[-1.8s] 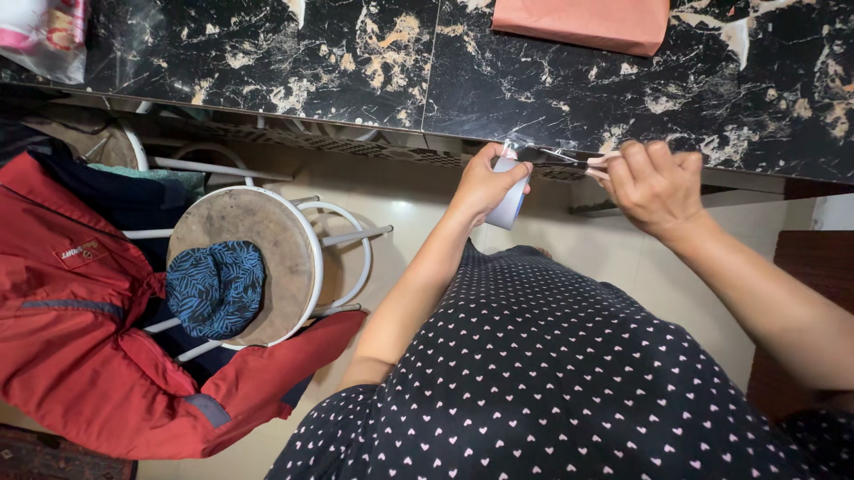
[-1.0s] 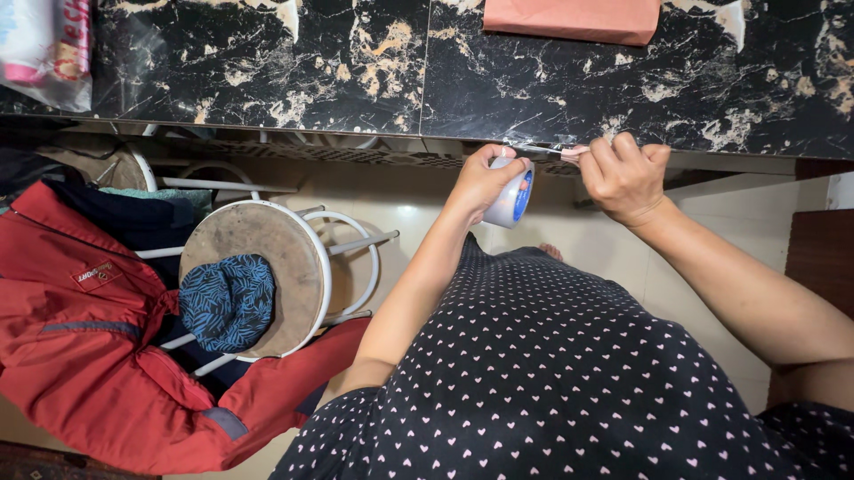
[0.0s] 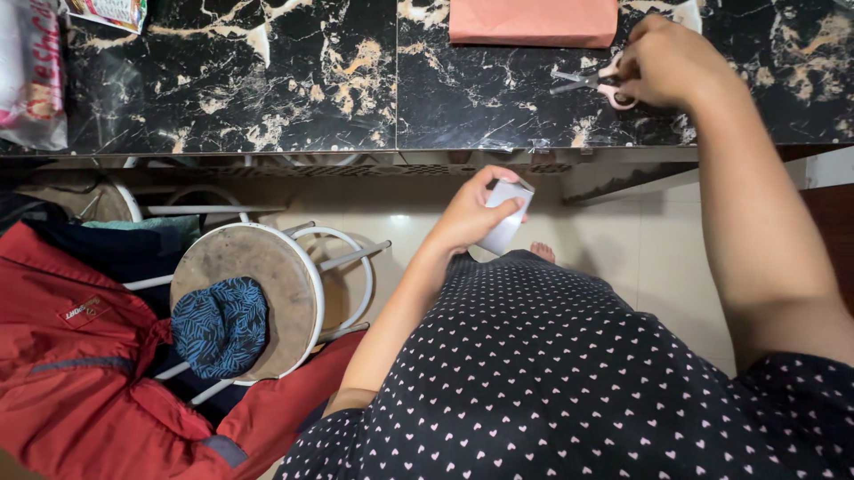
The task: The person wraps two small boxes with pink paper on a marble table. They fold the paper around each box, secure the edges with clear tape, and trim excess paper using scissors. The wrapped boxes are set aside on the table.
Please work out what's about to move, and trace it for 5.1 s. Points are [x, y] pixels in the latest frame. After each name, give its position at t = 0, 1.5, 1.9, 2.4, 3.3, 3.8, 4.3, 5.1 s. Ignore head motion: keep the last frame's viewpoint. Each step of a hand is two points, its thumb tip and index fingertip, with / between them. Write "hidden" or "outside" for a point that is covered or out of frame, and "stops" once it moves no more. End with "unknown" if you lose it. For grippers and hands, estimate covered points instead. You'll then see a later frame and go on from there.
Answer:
clear tape roll with blue core: [504, 217] [679, 210] [687, 207] [691, 210] [690, 207] [682, 209] [676, 211] [655, 196]
pink-handled scissors: [599, 81] [617, 84] [617, 84] [693, 73] [795, 148] [796, 147] [812, 151] [750, 48]
left hand: [521, 202]/[518, 179] [713, 172]/[705, 172] [722, 170]/[720, 168] [726, 166]/[717, 164] [719, 165]/[717, 166] [715, 165]/[712, 165] [717, 172]/[714, 172] [724, 183]/[720, 166]
right hand: [618, 92]/[620, 76] [715, 146]/[742, 124] [717, 99]/[726, 69] [710, 90]/[719, 77] [802, 151]/[843, 153] [812, 146]/[839, 156] [810, 156]/outside [761, 58]/[778, 35]

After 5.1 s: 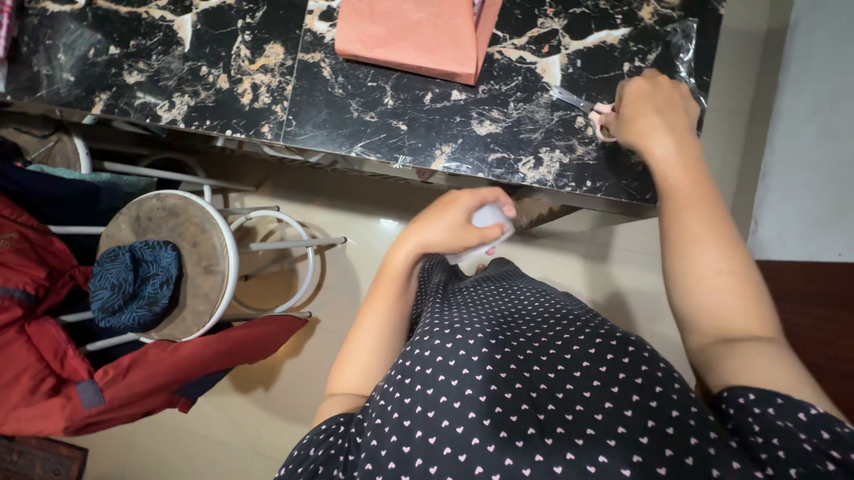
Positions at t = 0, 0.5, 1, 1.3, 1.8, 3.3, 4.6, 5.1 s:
clear tape roll with blue core: [483, 232] [306, 103] [270, 73] [259, 64] [255, 55] stops
pink-handled scissors: [592, 112] [575, 97] [553, 77] stops
left hand: [503, 231]/[508, 216] [328, 98]/[313, 72] [302, 78]/[294, 44] [292, 74]/[258, 5] [412, 58]/[409, 10] [450, 99]/[444, 33] [475, 82]/[469, 15] [475, 81]/[474, 27]
right hand: [606, 124]/[624, 105] [525, 82]/[541, 74] [467, 52]/[477, 56] [486, 63]/[495, 61] [480, 30]/[501, 16] [496, 40]/[502, 47] [548, 152]/[551, 151] [467, 205]/[483, 195]

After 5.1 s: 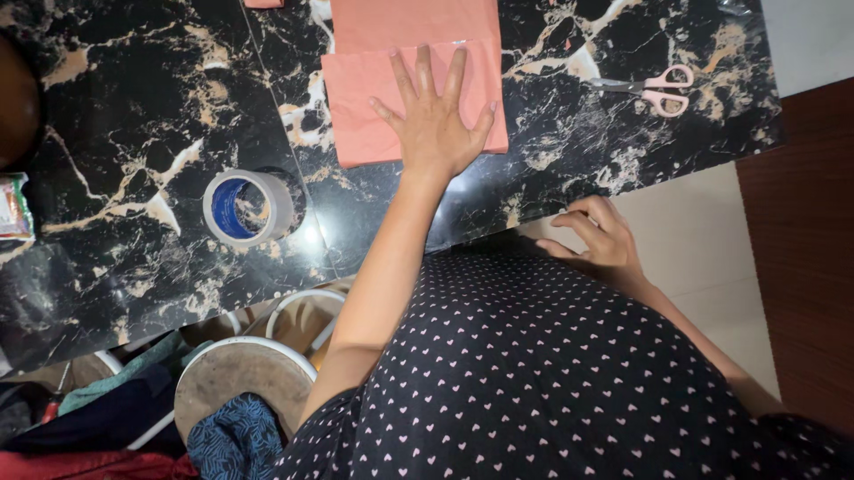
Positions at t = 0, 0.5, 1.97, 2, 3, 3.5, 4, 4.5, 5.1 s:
left hand: [491, 110]/[461, 51] [489, 109]/[459, 49] [486, 108]/[449, 43] [485, 107]/[450, 43] [481, 110]/[452, 51] [483, 106]/[452, 49] [484, 108]/[451, 49] [483, 108]/[418, 40] [480, 110]/[412, 40]
right hand: [548, 238]/[562, 222] [617, 190]/[618, 188] [582, 22]/[599, 14] [563, 9]/outside [437, 14]/[406, 2] [430, 35]/[398, 9] [433, 37]/[399, 9] [440, 38]/outside [450, 40]/[447, 25]

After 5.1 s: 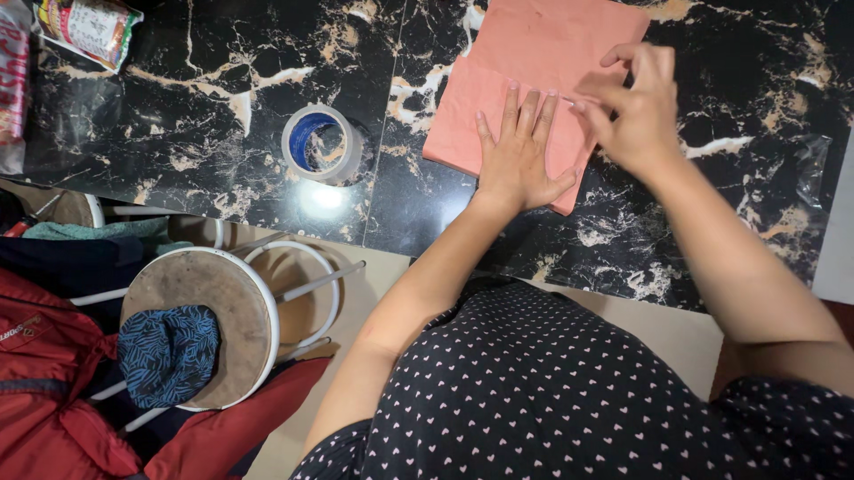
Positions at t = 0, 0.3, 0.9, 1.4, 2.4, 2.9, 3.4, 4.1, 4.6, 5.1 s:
left hand: [572, 177]/[549, 91] [577, 171]/[548, 89] [576, 175]/[547, 90] [525, 134]/[491, 59] [437, 211]/[440, 201] [414, 208]/[418, 196] [414, 236]/[416, 226] [491, 238]/[493, 231] [493, 227]/[491, 220] [536, 157]/[499, 96]
right hand: [581, 108]/[587, 95] [568, 117]/[565, 107] [578, 112]/[577, 105] [596, 110]/[591, 99] [586, 295]/[594, 284] [521, 300]/[524, 284] [518, 289]/[520, 282] [526, 254]/[539, 239] [514, 229]/[513, 218] [560, 73]/[565, 67]

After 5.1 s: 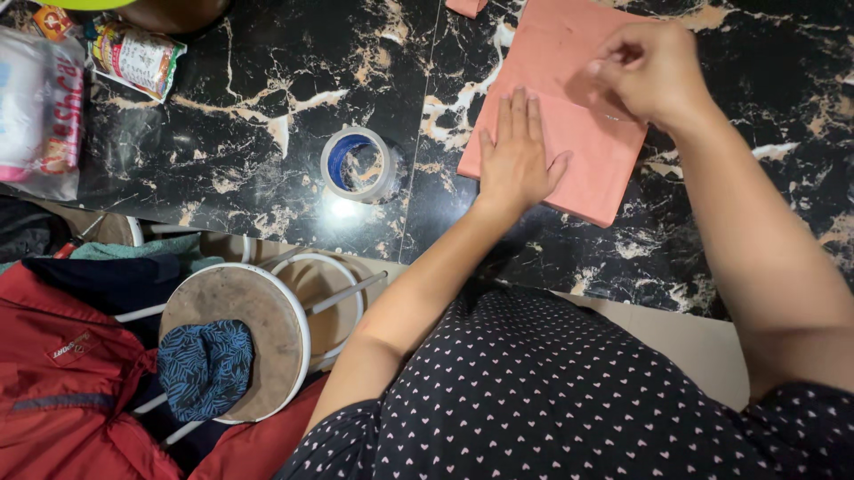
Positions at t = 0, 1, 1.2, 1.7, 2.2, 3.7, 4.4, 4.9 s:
left hand: [569, 155]/[531, 96] [573, 147]/[511, 83] [573, 146]/[511, 81] [571, 144]/[511, 78] [571, 145]/[510, 77] [475, 274]/[474, 268] [503, 239]/[508, 268] [531, 187]/[527, 152]
right hand: [593, 71]/[598, 65] [542, 85]/[543, 81] [543, 85]/[545, 81] [548, 70]/[549, 64] [536, 85]/[542, 75] [614, 173]/[613, 172] [532, 245]/[526, 240] [581, 111]/[584, 111]

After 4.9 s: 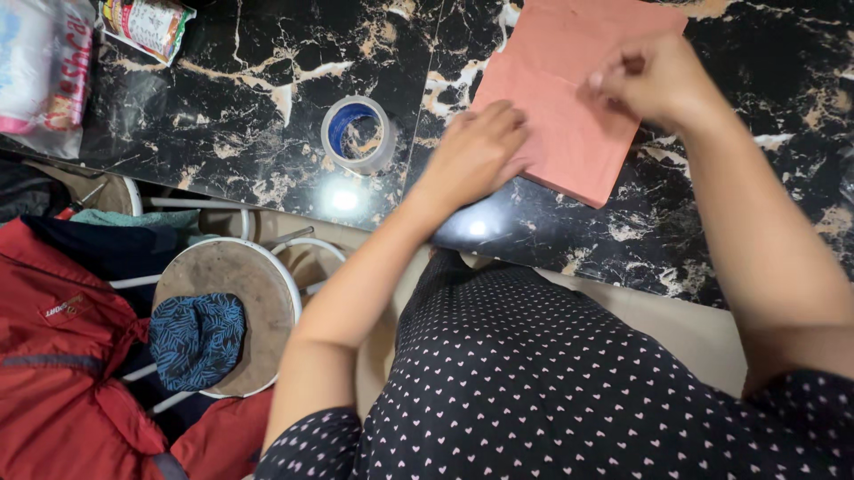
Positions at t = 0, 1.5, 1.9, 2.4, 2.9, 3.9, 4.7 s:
box wrapped in pink paper: [571, 93] [571, 93] [571, 93] [571, 93] [571, 93] [563, 115] [558, 128]
left hand: [530, 166]/[527, 129] [574, 145]/[552, 79] [572, 146]/[545, 82] [571, 144]/[543, 84] [527, 73]/[512, 23] [525, 66]/[532, 51] [484, 52]/[496, 58]
right hand: [584, 89]/[587, 91] [599, 88]/[605, 65] [564, 92]/[566, 84] [586, 97]/[591, 87] [635, 50]/[664, 15] [630, 108]/[639, 98] [646, 138]/[636, 128]

